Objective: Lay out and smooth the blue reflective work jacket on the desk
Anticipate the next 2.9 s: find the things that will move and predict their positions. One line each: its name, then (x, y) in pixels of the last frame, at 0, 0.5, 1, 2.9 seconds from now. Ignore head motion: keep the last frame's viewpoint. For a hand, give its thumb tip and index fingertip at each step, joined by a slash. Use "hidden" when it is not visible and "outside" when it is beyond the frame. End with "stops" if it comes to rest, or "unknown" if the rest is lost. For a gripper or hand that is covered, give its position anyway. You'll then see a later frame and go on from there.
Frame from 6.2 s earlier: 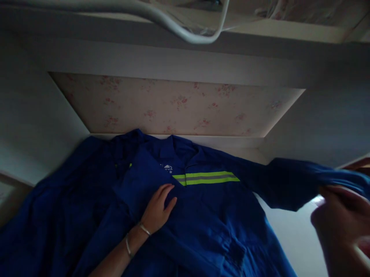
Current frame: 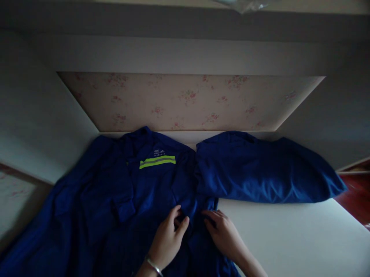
blue work jacket with two short reflective stripes: (130, 208) (123, 207) (127, 220) (175, 212)
right hand: (207, 219)/(202, 213) (168, 237)/(168, 209) (225, 166)/(224, 156) (216, 231)/(212, 227)

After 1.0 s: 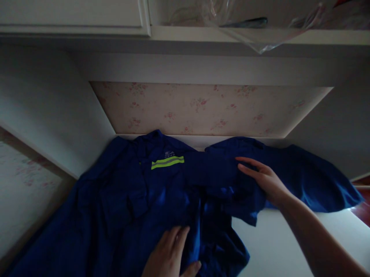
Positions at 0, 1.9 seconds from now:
blue work jacket with two short reflective stripes: (147, 212) (189, 208)
left hand: (193, 262)/(189, 229) (139, 229)/(137, 212)
right hand: (235, 167)/(234, 159) (226, 231)/(221, 227)

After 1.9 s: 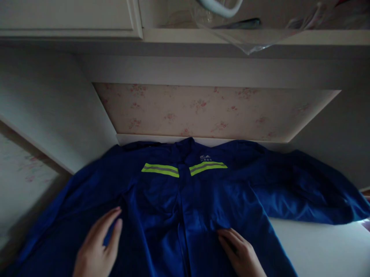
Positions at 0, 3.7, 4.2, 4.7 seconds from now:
blue work jacket with two short reflective stripes: (182, 212) (203, 217) (199, 217) (193, 218)
left hand: (132, 229)/(131, 212) (198, 210)/(191, 224) (183, 233)/(184, 211) (184, 231)/(185, 219)

